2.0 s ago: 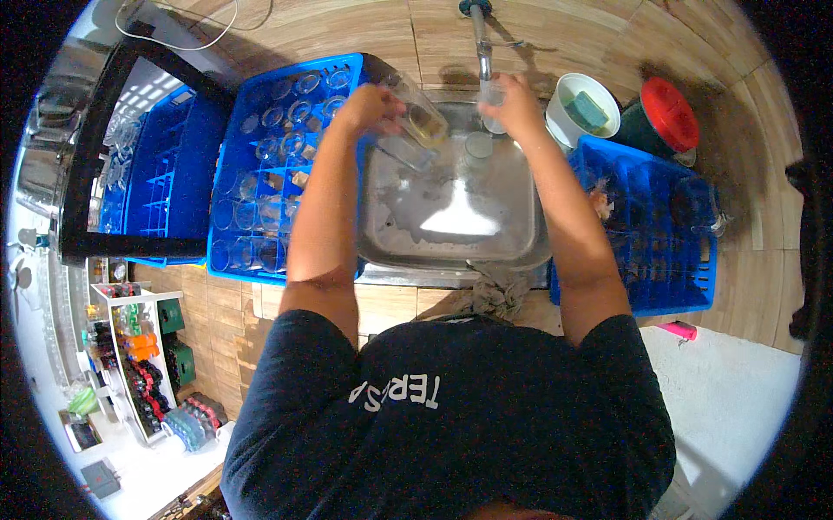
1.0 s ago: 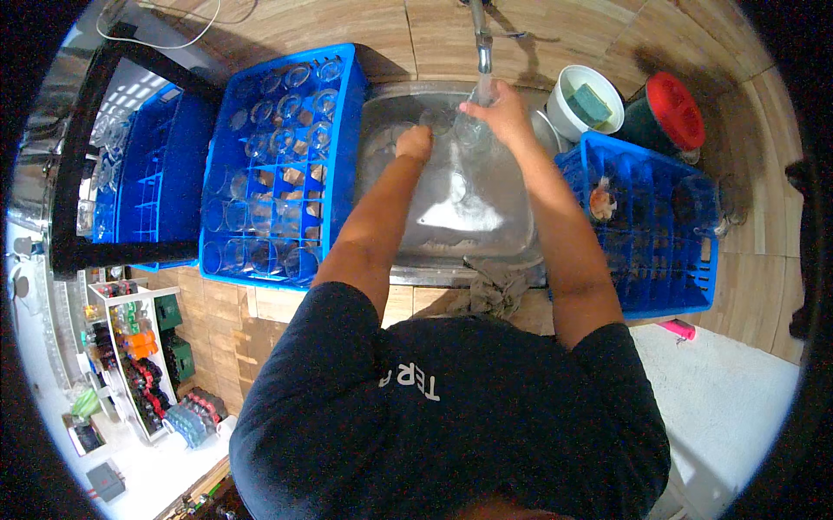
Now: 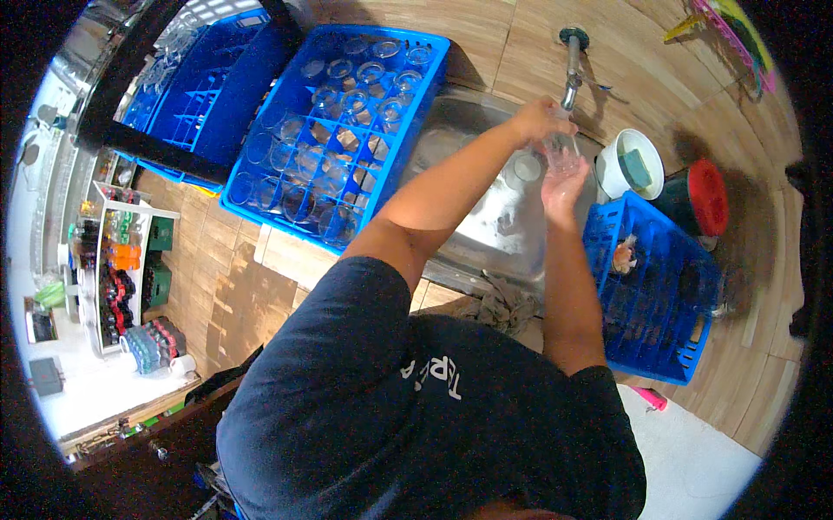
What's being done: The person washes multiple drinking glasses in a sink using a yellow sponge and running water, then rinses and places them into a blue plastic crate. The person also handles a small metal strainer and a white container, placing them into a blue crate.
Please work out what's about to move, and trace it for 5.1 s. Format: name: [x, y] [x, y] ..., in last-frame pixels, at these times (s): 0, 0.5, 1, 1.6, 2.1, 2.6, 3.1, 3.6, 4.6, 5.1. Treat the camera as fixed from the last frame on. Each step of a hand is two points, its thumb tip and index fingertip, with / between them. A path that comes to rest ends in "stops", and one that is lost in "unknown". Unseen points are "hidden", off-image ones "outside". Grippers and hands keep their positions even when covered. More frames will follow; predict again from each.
clear drinking glass: [558, 147] [300, 61] [312, 76] [314, 70] stops
pair of clear glasses: [284, 130] hidden hidden [287, 136] [258, 103] [517, 184] [478, 207] [447, 156] stops
pair of clear glasses: hidden hidden hidden hidden [297, 157] [297, 157] [297, 157] [297, 157] [304, 161] [351, 106]
left hand: [579, 131]/[563, 112] [297, 45]/[268, 45] [312, 94]/[296, 77] [282, 129]/[273, 128] [248, 92]/[247, 91] [482, 165]/[491, 169] [478, 204]/[473, 203] [441, 162]/[440, 161] [306, 170]/[311, 169] [320, 124]/[323, 116]
right hand: [579, 154]/[569, 146] [615, 90]/[614, 76] [492, 221]/[498, 202] [518, 260]/[519, 247] [524, 263]/[527, 257] stops

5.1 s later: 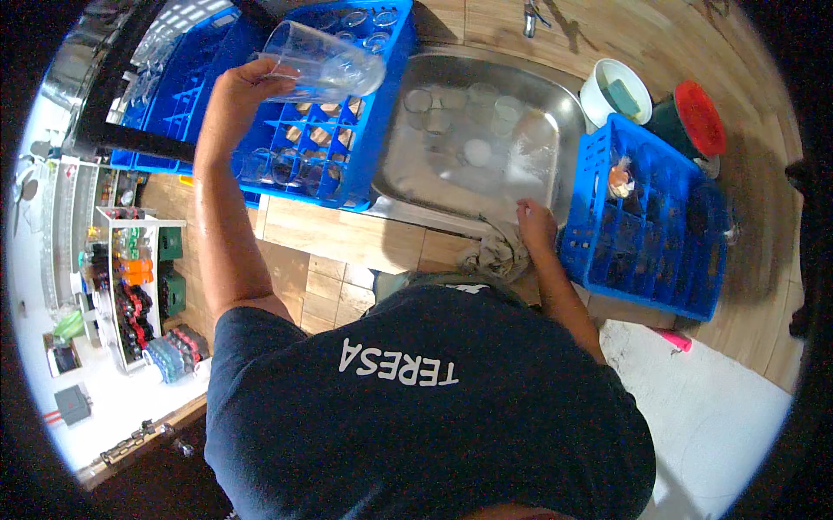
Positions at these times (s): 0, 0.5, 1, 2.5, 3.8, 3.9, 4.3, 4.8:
pair of clear glasses: [319, 65] [495, 147] [420, 152] [417, 146] stops
clear drinking glass: [286, 166] [286, 166] [286, 166] [246, 149] [512, 154] [514, 153] [515, 121] [518, 128]
clear drinking glass: [320, 179] [320, 179] [320, 179] [324, 159] [535, 124] [533, 121] [542, 114] [541, 112]
left hand: [291, 84]/[294, 78] [466, 142]/[471, 139] [426, 158]/[424, 164] [224, 152]/[221, 149] [517, 167]/[508, 129] [519, 170]/[514, 133] [529, 151]/[534, 127] [245, 167]/[253, 157]
right hand: [519, 208]/[522, 204] [521, 207]/[523, 205] [521, 208]/[523, 203] [323, 172]/[321, 119] [532, 133]/[540, 111] [534, 130]/[539, 107] [549, 115]/[542, 93] [491, 130]/[488, 113]

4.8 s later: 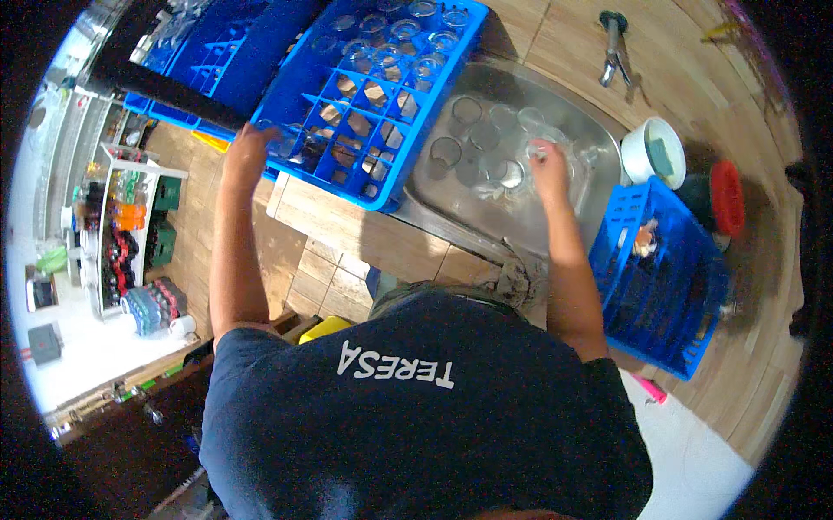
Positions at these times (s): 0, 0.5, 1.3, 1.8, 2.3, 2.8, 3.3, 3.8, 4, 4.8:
yellow and green sponge: [660, 156] [660, 156] [660, 156] [660, 156] [660, 156] [660, 156] [639, 162] [609, 117] [575, 127] [585, 123]
clear drinking glass: [271, 138] [265, 126] [489, 226] [518, 207] [514, 189] [522, 193] stops
clear drinking glass: [297, 147] [299, 127] [526, 229] [582, 184] [579, 179] [568, 181] [570, 203] [601, 166] [594, 123] [594, 128]
left hand: [273, 140]/[283, 130] [269, 131]/[271, 128] [527, 206]/[532, 189] [546, 188]/[547, 174] [517, 214]/[519, 213] [637, 94]/[630, 91] [637, 174]/[645, 162] [598, 122]/[612, 107] [563, 130]/[570, 124] [566, 150]/[571, 142]
right hand: [533, 158]/[534, 141] [497, 177]/[492, 162] [542, 187]/[519, 191] [563, 179]/[585, 182] [563, 185]/[589, 169] [578, 190]/[565, 189] [572, 204]/[555, 183] [602, 166]/[588, 154] [600, 125]/[580, 112] [573, 117]/[560, 115]

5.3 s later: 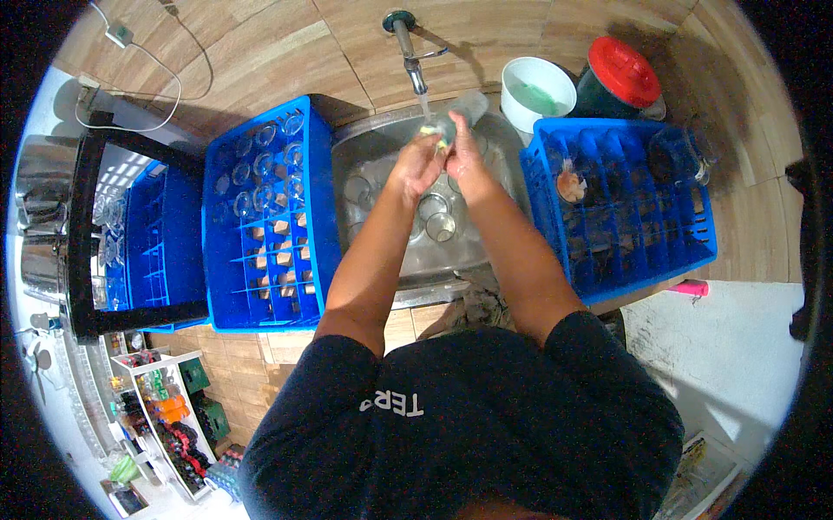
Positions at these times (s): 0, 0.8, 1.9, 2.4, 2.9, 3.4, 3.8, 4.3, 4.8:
yellow and green sponge: [437, 134] [451, 134] [445, 185] [434, 130] [457, 114] [426, 142] [456, 129] [455, 170] [471, 193]
clear drinking glass: [441, 226] hidden [460, 185] [454, 123] [454, 124] [466, 113] [453, 119] [478, 149] [486, 229]
clear drinking glass: [461, 113] [446, 119] [458, 235] stops
left hand: [436, 131]/[444, 128] [484, 145]/[474, 115] [438, 192]/[435, 186] [447, 139]/[445, 136] [447, 162]/[450, 151] [427, 124]/[440, 125] [475, 131]/[452, 104] [464, 149]/[472, 159] [466, 193]/[468, 188]
right hand: [452, 111]/[438, 118] [479, 127]/[453, 112] [453, 250]/[460, 218] [447, 106]/[436, 114] [434, 127]/[433, 129] [476, 119]/[447, 114] [472, 115]/[435, 112] [459, 158]/[481, 126] [478, 243]/[493, 214]

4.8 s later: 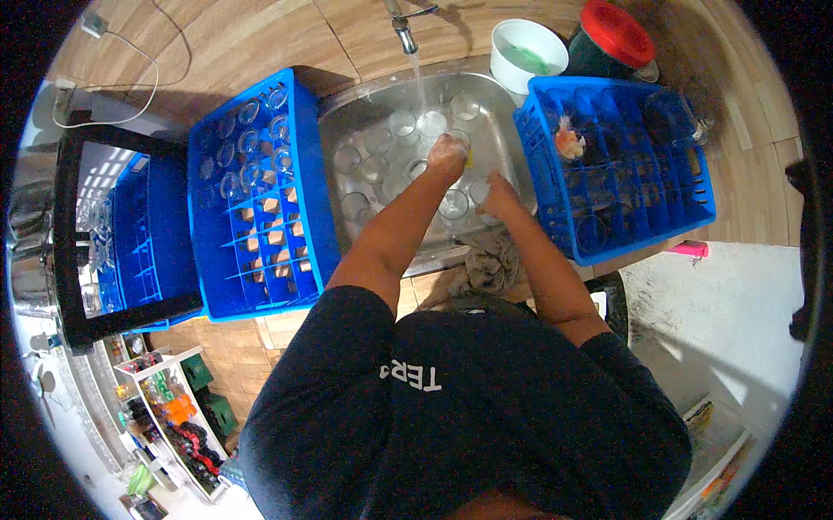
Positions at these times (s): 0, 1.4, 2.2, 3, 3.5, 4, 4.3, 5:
yellow and green sponge: [463, 157] [450, 80] [446, 95] [413, 114] [458, 12] [522, 32] [513, 56] [529, 35]
clear drinking glass: [454, 143] [447, 92] [436, 85] [447, 147] [455, 168] stops
clear drinking glass: [465, 108] [465, 108] [465, 108] [465, 108] [460, 115] [456, 124] [459, 120] [468, 110]
metal tap lever: [419, 13] [419, 13] [419, 13] [419, 13] [406, 19] [409, 27] stops
left hand: [459, 158]/[461, 153] [456, 113]/[464, 105] [478, 101]/[458, 65] [427, 112]/[412, 114] [481, 18]/[447, 11] [539, 43]/[515, 29] [535, 70]/[529, 56] [516, 36]/[511, 24]
right hand: [475, 208]/[488, 177] [436, 90]/[424, 99] [469, 72]/[439, 72] [439, 167]/[457, 134] [458, 123]/[466, 130] [474, 117]/[457, 115] [469, 118]/[449, 116] [485, 103]/[466, 96]

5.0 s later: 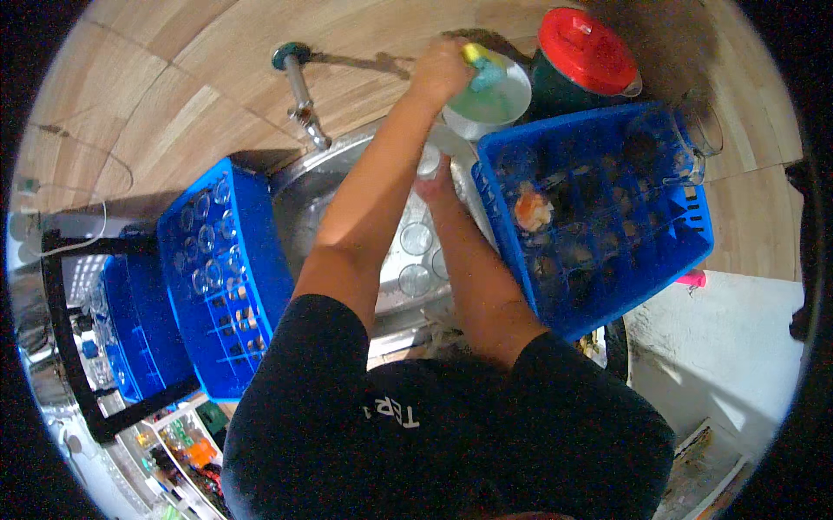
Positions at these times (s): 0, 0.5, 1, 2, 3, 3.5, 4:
yellow and green sponge: [483, 66] [384, 172] [366, 137] [373, 194] [408, 183] [327, 203] [381, 193]
clear drinking glass: [428, 160] [395, 157] [354, 168] [393, 168] [454, 208] [448, 218] hidden
clear drinking glass: hidden hidden hidden hidden [390, 177] [354, 174] [394, 171]
left hand: [468, 70]/[460, 56] [385, 186]/[390, 180] [382, 178]/[386, 172] [407, 183]/[386, 154] [405, 186]/[402, 184] [324, 186]/[335, 190] [366, 186]/[380, 176]
right hand: [446, 148]/[426, 141] [391, 149]/[377, 156] [346, 172]/[347, 172] [418, 152]/[409, 143] [449, 211]/[455, 185] [385, 194]/[392, 182] [377, 161]/[377, 169]

